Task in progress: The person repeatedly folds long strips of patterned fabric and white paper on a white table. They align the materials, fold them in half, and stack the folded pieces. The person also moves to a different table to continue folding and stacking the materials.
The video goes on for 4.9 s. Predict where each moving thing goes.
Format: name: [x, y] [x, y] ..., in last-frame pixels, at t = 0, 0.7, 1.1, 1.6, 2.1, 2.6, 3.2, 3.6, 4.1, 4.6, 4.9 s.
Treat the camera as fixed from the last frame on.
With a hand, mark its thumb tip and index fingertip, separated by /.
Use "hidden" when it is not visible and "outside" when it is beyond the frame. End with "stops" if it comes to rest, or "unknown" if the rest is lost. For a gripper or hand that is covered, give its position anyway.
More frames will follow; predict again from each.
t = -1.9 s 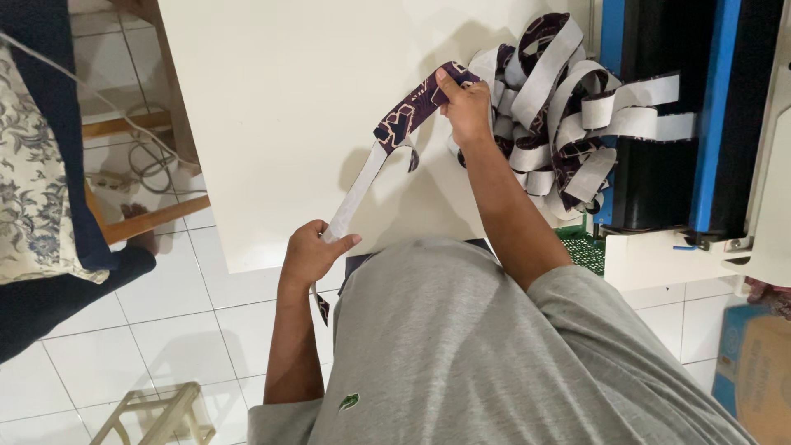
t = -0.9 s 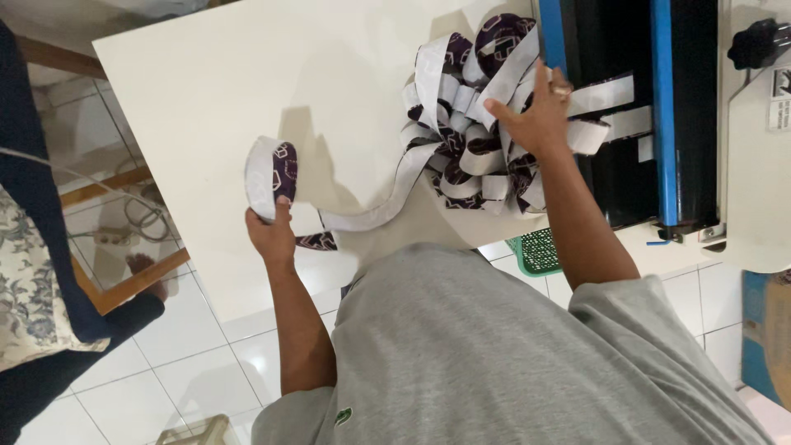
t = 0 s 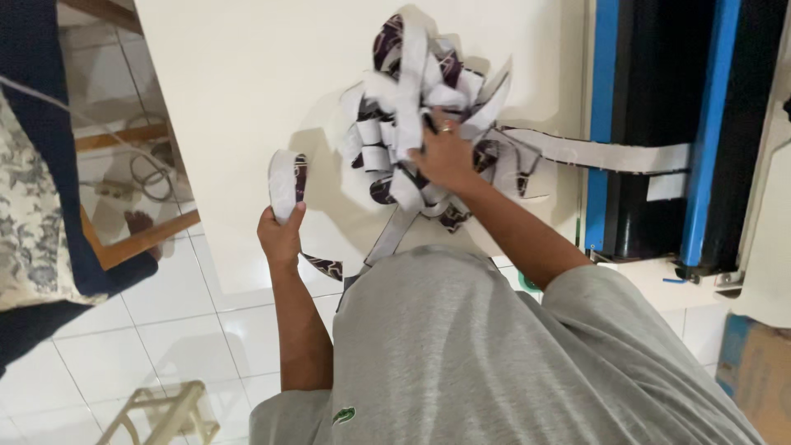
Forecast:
tangled pile of fabric strips: [426, 130] [388, 141] stops
white-backed fabric strip: [287, 173] [310, 195] [289, 188] [289, 188] hidden hidden hidden hidden hidden hidden hidden
white-backed fabric strip: hidden hidden hidden [321, 206] [281, 186] [278, 186] [278, 186] [278, 186] hidden hidden hidden
white-backed fabric strip: hidden hidden hidden hidden hidden [328, 198] [253, 262] [222, 281] [284, 183] [249, 173] [249, 173]
white-backed fabric strip: hidden hidden hidden hidden hidden hidden hidden hidden hidden [345, 224] [305, 196]
left hand: [302, 203]/[292, 206] [276, 245]/[271, 253] [290, 218]/[262, 213] [323, 242]/[323, 243] [288, 285]/[260, 287] [381, 214]/[371, 203] [267, 293]/[267, 289] [294, 299]/[284, 308] [284, 268]/[262, 261] [336, 244]/[342, 241] [278, 272]/[276, 285]
right hand: [411, 155]/[419, 121] [354, 151]/[349, 126] [451, 159]/[442, 128] [418, 179]/[421, 149] [340, 84]/[329, 54] [393, 217]/[397, 193] [339, 193]/[347, 191] [330, 273]/[332, 265] [329, 92]/[318, 78] [373, 224]/[358, 200] [363, 105]/[368, 95]

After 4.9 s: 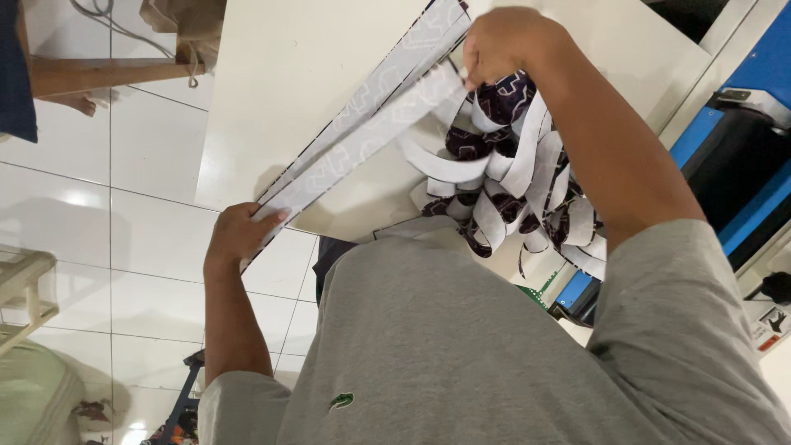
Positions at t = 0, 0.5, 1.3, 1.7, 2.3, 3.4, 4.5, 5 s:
white-backed fabric strip: [358, 146] [351, 109] hidden hidden hidden hidden hidden hidden
white-backed fabric strip: [439, 167] [398, 156] [346, 133] [357, 115] [358, 112] [359, 109] hidden hidden
white-backed fabric strip: hidden hidden hidden hidden hidden [432, 177] [368, 98] [368, 98]
white-backed fabric strip: hidden hidden hidden hidden hidden hidden [466, 123] [449, 166]
left hand: [285, 212]/[270, 222] [303, 188]/[282, 166] [275, 225]/[258, 223] [321, 198]/[280, 159] [322, 189]/[295, 161] [424, 197]/[420, 192] [380, 163]/[351, 121] [411, 200]/[404, 171]
right hand: [473, 88]/[480, 79] [415, 175]/[418, 161] [429, 56]/[434, 32] [402, 66]/[377, 42] [397, 62]/[376, 49] [457, 194]/[458, 169] [487, 124]/[488, 107] [490, 196]/[473, 147]

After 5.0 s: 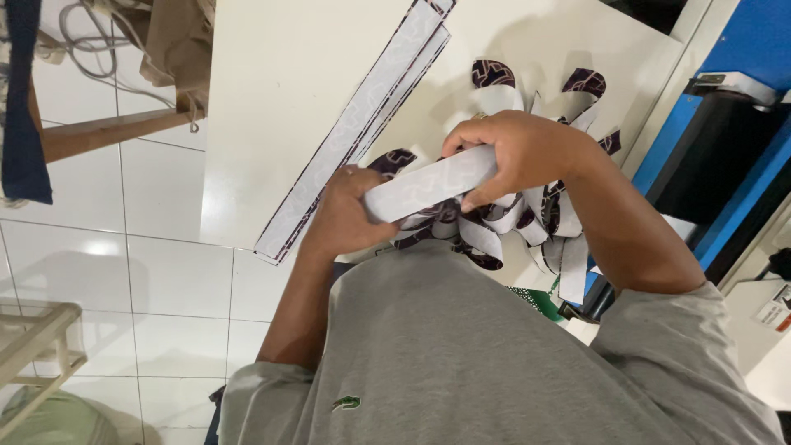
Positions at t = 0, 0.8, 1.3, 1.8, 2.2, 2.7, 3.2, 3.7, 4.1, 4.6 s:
white-backed fabric strip: [430, 183] [342, 99] [335, 109] [335, 109] hidden hidden hidden hidden hidden hidden
white-backed fabric strip: hidden [346, 180] [363, 165] [363, 158] [339, 132] [340, 132] hidden hidden hidden hidden
white-backed fabric strip: hidden [514, 138] [514, 138] [514, 138] [514, 138] [391, 237] [349, 133] [345, 128] hidden hidden
white-backed fabric strip: hidden hidden hidden hidden hidden hidden hidden [489, 152] [479, 169] [355, 134]
left hand: [398, 219]/[388, 193] [308, 197]/[278, 181] [351, 204]/[343, 188] [287, 251]/[281, 261] [268, 231]/[235, 215] [370, 235]/[357, 240] [262, 234]/[245, 235] [376, 190]/[354, 166] [437, 252]/[431, 240] [298, 242]/[273, 233]
right hand: [470, 207]/[448, 163] [366, 183]/[365, 132] [353, 211]/[355, 176] [451, 72]/[452, 40] [495, 82]/[523, 32] [423, 257]/[405, 214] [444, 49]/[456, 19] [496, 188]/[506, 153] [492, 128]/[532, 60] [449, 15]/outside

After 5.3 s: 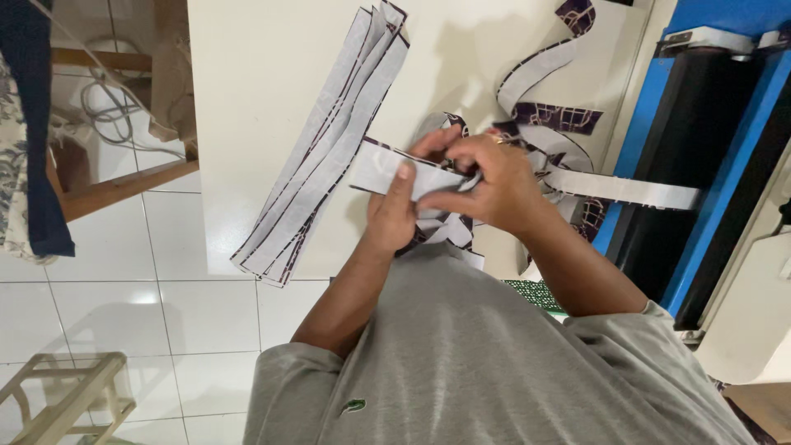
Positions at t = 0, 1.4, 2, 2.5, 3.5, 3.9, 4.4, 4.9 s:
white-backed fabric strip: [414, 177] [334, 148] [323, 153] hidden hidden hidden hidden hidden
white-backed fabric strip: hidden hidden [399, 179] [330, 155] [327, 147] hidden hidden hidden
white-backed fabric strip: hidden hidden hidden hidden [367, 242] [337, 156] [324, 163] hidden
white-backed fabric strip: hidden hidden hidden hidden hidden hidden [402, 226] [328, 158]
left hand: [409, 173]/[437, 140] [291, 250]/[262, 243] [358, 224]/[367, 206] [288, 242]/[259, 227] [265, 280]/[261, 292] [266, 255]/[244, 251] [415, 248]/[402, 229] [272, 254]/[261, 264]
right hand: [433, 207]/[455, 161] [417, 84]/[441, 45] [445, 152]/[437, 148] [374, 71]/[368, 65] [473, 219]/[462, 206] [407, 81]/[418, 47] [432, 240]/[432, 224] [391, 83]/[383, 53]

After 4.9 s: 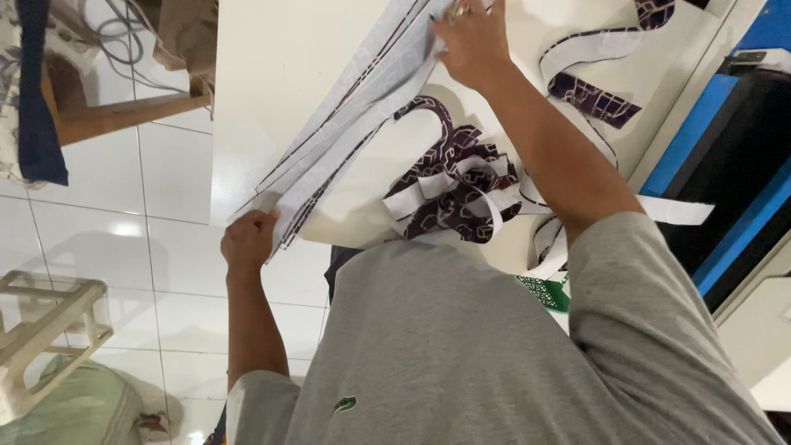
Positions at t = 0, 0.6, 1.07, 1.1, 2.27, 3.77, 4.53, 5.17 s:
white-backed fabric strip: hidden [434, 142] [452, 133] [440, 136] [370, 124] hidden hidden hidden
white-backed fabric strip: hidden hidden hidden hidden hidden [410, 200] [368, 126] hidden
white-backed fabric strip: hidden hidden hidden hidden hidden hidden [415, 194] [375, 115]
left hand: [279, 218]/[265, 225] [486, 227]/[466, 160] [358, 224]/[366, 221] [349, 228]/[354, 225] [307, 194]/[286, 176] [419, 226]/[407, 192] [338, 210]/[308, 180] [302, 208]/[288, 208]
right hand: [435, 57]/[434, 21] [459, 155]/[484, 162] [567, 40]/[590, 33] [559, 38]/[582, 24] [440, 61]/[440, 38] [417, 213]/[420, 204] [417, 195]/[398, 173] unknown

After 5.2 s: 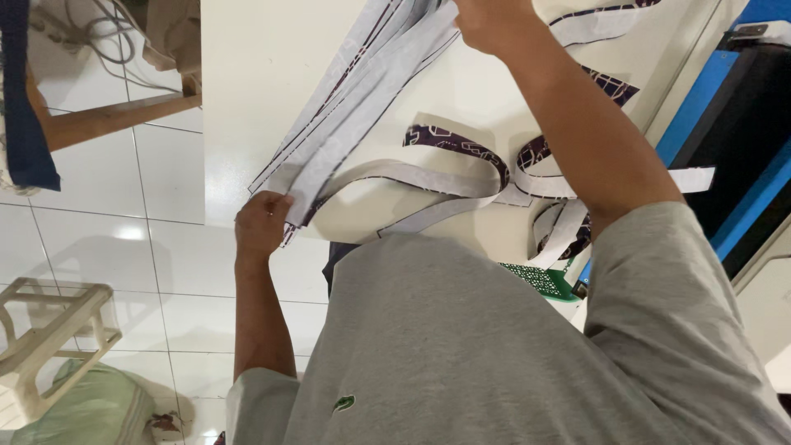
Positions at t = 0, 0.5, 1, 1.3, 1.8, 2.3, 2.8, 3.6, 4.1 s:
white-backed fabric strip: [365, 105] [351, 119] hidden hidden hidden hidden hidden hidden hidden
white-backed fabric strip: [433, 179] [447, 162] [513, 145] [497, 167] [470, 135] [388, 98] [394, 110] [376, 93] hidden
white-backed fabric strip: [581, 27] [581, 27] [581, 27] [581, 27] [581, 27] [581, 27] [581, 27] [454, 156] [384, 93]
left hand: [294, 203]/[280, 203] [435, 194]/[416, 145] [456, 173]/[455, 165] [456, 193]/[473, 172] [417, 210]/[423, 197] [398, 205]/[380, 147] [330, 210]/[326, 214] [459, 179]/[444, 141] [307, 198]/[287, 193]

